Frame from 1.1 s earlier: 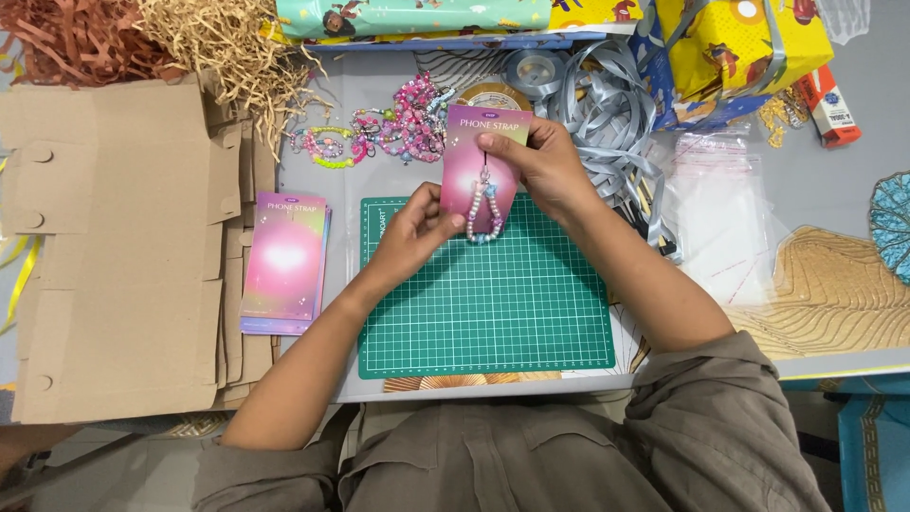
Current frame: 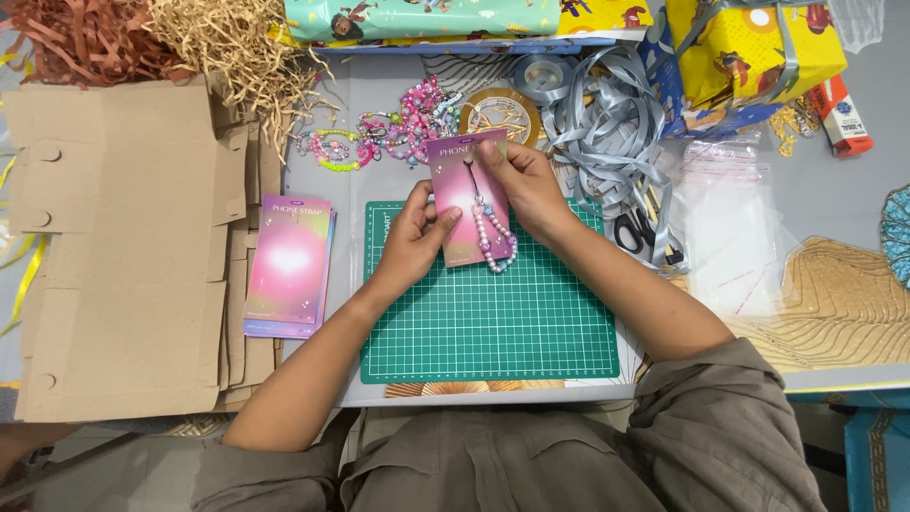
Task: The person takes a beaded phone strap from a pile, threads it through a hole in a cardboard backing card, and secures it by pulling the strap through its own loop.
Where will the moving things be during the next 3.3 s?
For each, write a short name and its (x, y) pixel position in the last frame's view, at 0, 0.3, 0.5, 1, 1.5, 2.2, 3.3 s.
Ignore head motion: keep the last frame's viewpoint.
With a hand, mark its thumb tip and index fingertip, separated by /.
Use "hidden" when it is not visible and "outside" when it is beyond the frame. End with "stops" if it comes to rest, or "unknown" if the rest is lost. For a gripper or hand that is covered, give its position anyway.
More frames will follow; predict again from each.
pink phone strap backing card: (471, 198) (467, 197) (468, 196) (463, 199) (467, 202) (461, 216) (442, 222)
pastel beaded phone strap: (493, 235) (488, 234) (490, 232) (482, 236) (483, 239) (481, 241) (469, 250)
left hand: (460, 211)/(459, 189) (455, 209)/(457, 190) (458, 213)/(461, 194) (452, 213)/(454, 194) (454, 214)/(451, 192) (451, 211)/(444, 191) (430, 195)/(428, 177)
right hand: (474, 149)/(470, 166) (461, 163)/(463, 167) (463, 162)/(466, 167) (460, 163)/(462, 164) (459, 181)/(468, 168) (451, 191)/(458, 181) (440, 200)/(442, 194)

